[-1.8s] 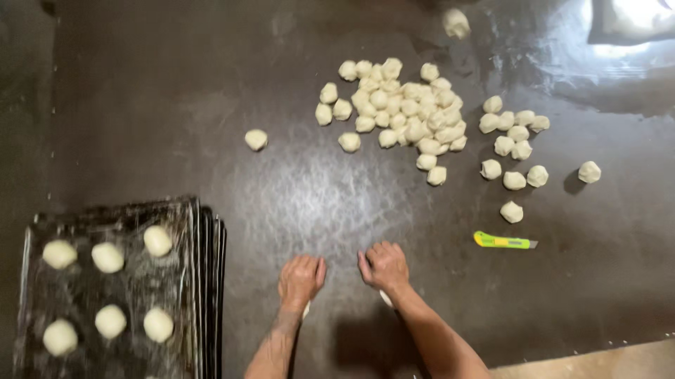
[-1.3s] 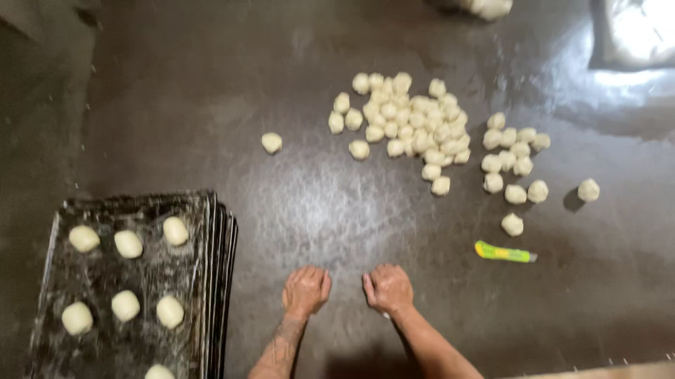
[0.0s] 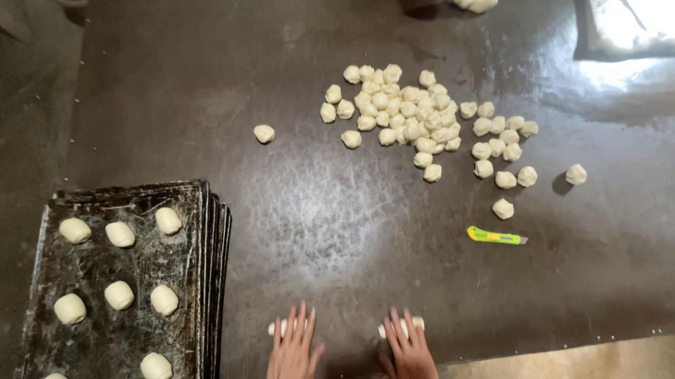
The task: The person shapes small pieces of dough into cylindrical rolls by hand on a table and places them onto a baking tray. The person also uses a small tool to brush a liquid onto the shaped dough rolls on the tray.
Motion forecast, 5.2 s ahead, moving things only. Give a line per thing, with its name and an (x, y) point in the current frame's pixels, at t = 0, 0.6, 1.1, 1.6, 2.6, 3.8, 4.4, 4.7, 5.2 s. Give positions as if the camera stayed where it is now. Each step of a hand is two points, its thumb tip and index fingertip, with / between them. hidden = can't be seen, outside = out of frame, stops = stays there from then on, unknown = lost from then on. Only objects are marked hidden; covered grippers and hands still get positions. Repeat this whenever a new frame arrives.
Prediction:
small dough piece: (287, 327) (295, 323) (289, 287) (289, 303) hidden hidden (285, 320) (287, 295) (288, 305)
small dough piece: (401, 327) (397, 318) (400, 275) (399, 300) hidden (388, 304) (388, 289) (388, 283) (394, 283)
left hand: (325, 344)/(313, 306) (327, 331)/(309, 295) (315, 284)/(299, 256) (297, 312)/(286, 297) (315, 285)/(299, 258) (310, 282)/(291, 254) (321, 295)/(303, 268) (311, 302)/(297, 277) (319, 301)/(309, 271)
right hand: (376, 350)/(385, 316) (373, 342)/(378, 300) (385, 271)/(392, 241) (392, 320)/(400, 294) (374, 283)/(381, 257) (391, 261)/(410, 237) (374, 284)/(390, 261) (381, 285)/(397, 263) (376, 296)/(389, 266)

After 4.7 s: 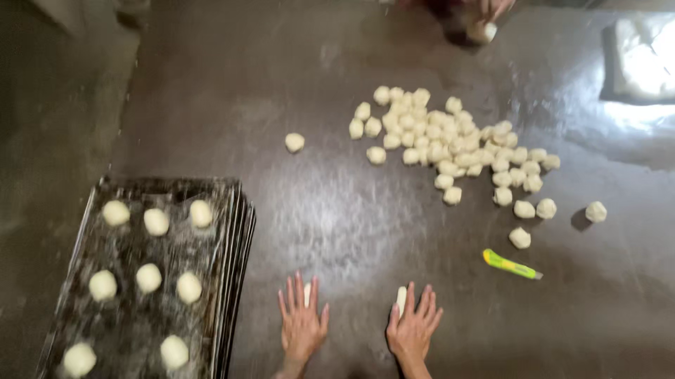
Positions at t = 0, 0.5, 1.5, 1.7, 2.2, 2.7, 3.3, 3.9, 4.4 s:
small dough piece: (305, 307) (304, 318) (303, 339) (299, 339) (296, 337) (302, 346) hidden hidden (197, 368)
small dough piece: (403, 307) (410, 308) (408, 354) (404, 350) hidden hidden hidden hidden (419, 337)
left hand: (327, 317)/(316, 290) (335, 317)/(329, 285) (328, 289)/(316, 294) (326, 294)/(310, 295) (320, 306)/(304, 307) (320, 301)/(307, 306) (329, 324)/(315, 323) (333, 335)/(320, 330) (208, 377)/(196, 357)
right hand: (396, 309)/(414, 289) (391, 319)/(406, 290) (386, 305)/(393, 307) (390, 301)/(397, 310) (383, 313)/(390, 315) (387, 329)/(396, 331) (392, 329)/(399, 330) (390, 334)/(396, 318) (400, 362)/(412, 336)

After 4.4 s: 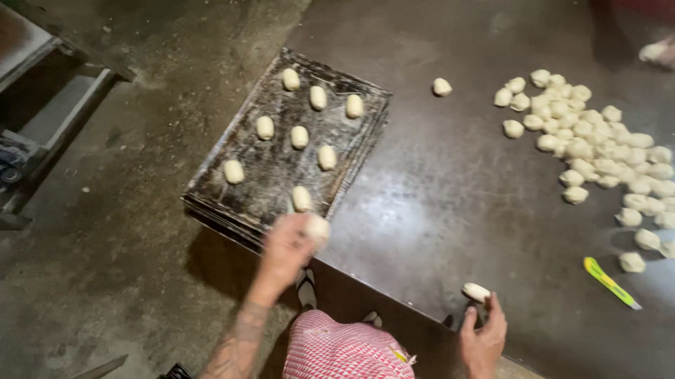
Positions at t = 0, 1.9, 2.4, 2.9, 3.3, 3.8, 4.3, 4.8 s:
small dough piece: (316, 227) hidden (283, 195) stops
green and yellow utility knife: (611, 283) (596, 261) (471, 257) (319, 238) (258, 197) (263, 144) (305, 154) (357, 116)
dark metal baking tray: (288, 145) (288, 145) (288, 145) (307, 161) (304, 159) (309, 159) stops
right hand: (469, 308)/(487, 293) (579, 270)/(589, 266) (468, 262)/(466, 253) (333, 248)/(334, 235) (272, 213)/(270, 198) (278, 156)/(278, 146) (319, 161)/(320, 150) (369, 118)/(371, 110)

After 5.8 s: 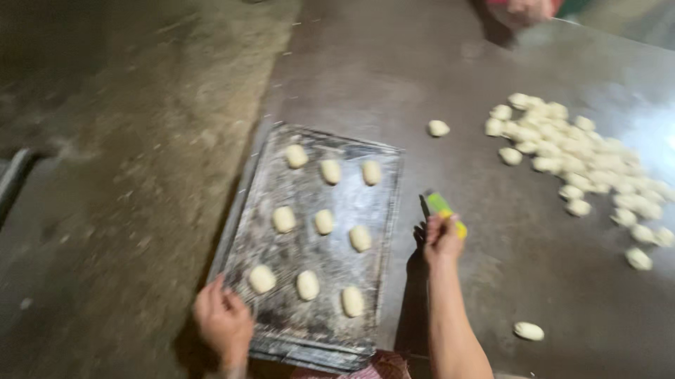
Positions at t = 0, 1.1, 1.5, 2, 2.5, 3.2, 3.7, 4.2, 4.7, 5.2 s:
small dough piece: (307, 285) (404, 350) outside outside outside stops
small dough piece: (528, 331) (528, 331) (528, 331) (528, 331) (532, 334) (328, 162) (340, 159) stops
green and yellow utility knife: (444, 214) (445, 180) stops
dark metal baking tray: (314, 234) (375, 269) (556, 347) outside outside stops
small dough piece: hidden (514, 193) (514, 193) (514, 193) (514, 193) (514, 193) (514, 193) (495, 188) (469, 294) (440, 297)
small dough piece: hidden hidden hidden (508, 189) (508, 189) (508, 189) (508, 189) (498, 194) (518, 307) (537, 322)
left hand: (228, 292)/(220, 276) (310, 290)/(306, 301) (465, 328)/(452, 332) (588, 370)/(572, 356) (506, 331)/(510, 311) (323, 164)/(310, 153) (461, 226)/(462, 208) (491, 207)/(491, 186) (456, 297)/(445, 275) (421, 290)/(415, 277)
right hand: (457, 210)/(437, 208) (473, 341)/(465, 351) outside outside outside (509, 302)/(523, 281) (526, 281)/(540, 265) (516, 286)/(533, 268) (499, 310)/(509, 292) (520, 323)/(528, 313)

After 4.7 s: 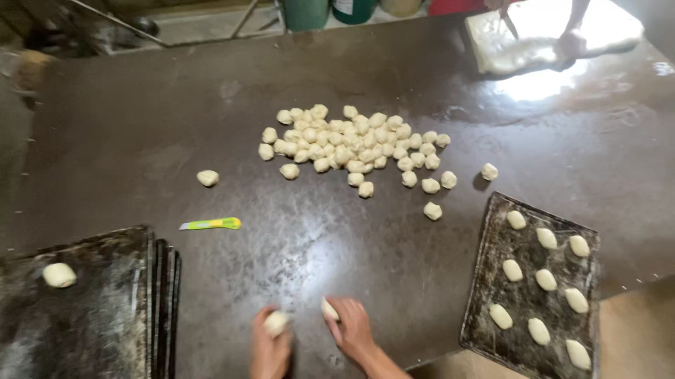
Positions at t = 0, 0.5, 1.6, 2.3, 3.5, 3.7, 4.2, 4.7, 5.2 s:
small dough piece: (276, 323) (226, 349) hidden hidden (230, 321) (238, 362) (235, 295) (231, 323) (235, 341)
small dough piece: (330, 310) (332, 322) hidden hidden (338, 300) (348, 347) (330, 279) (341, 303) (345, 322)
left hand: (287, 325)/(274, 307) (234, 342)/(225, 331) (265, 290)/(258, 301) (263, 293)/(252, 303) (273, 302)/(249, 275) outside/(259, 344) (275, 272)/(255, 246) (258, 296)/(235, 269) (275, 356)/(257, 325)
right hand: (326, 318)/(327, 296) (331, 326)/(332, 314) (311, 285)/(323, 293) (311, 286)/(323, 291) (303, 288)/(315, 256) outside/(329, 344) (297, 266)/(308, 236) (326, 285)/(336, 254) (329, 352)/(334, 311)

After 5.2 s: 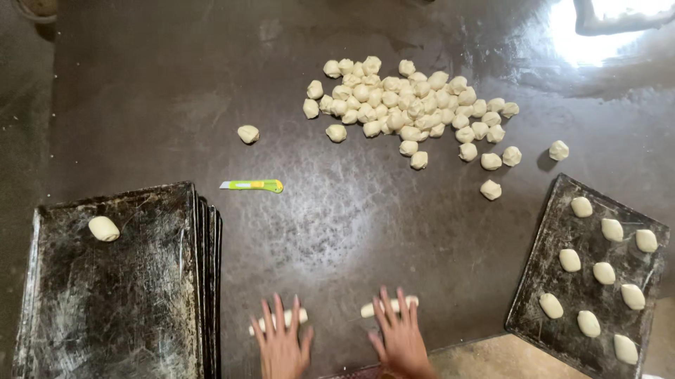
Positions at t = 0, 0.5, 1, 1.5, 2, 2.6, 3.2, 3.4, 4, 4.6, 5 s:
small dough piece: (278, 322) (271, 312) (273, 306) (277, 321) (281, 337) (290, 308) (289, 308) (288, 315) (291, 299) (294, 284) (291, 309)
small dough piece: (389, 306) (384, 283) (379, 289) hidden hidden (382, 291) (379, 290) (376, 294) (395, 300) (379, 278) (381, 301)
left hand: (314, 332)/(296, 302) (297, 315)/(286, 285) (280, 323)/(270, 307) (301, 261)/(280, 237) (312, 288)/(295, 264) (305, 301)/(287, 277) (309, 309)/(292, 283) (312, 311)/(294, 283) (330, 279)/(313, 249) (321, 267)/(303, 241) (313, 284)/(297, 260)
right hand: (368, 331)/(376, 293) (363, 298)/(372, 261) (375, 317)/(383, 292) (359, 239)/(372, 214) (353, 287)/(363, 259) (390, 279)/(404, 259) (371, 294)/(389, 269) (365, 300)/(384, 271) (357, 268)/(370, 239) (368, 276)/(392, 253) (370, 305)/(391, 275)

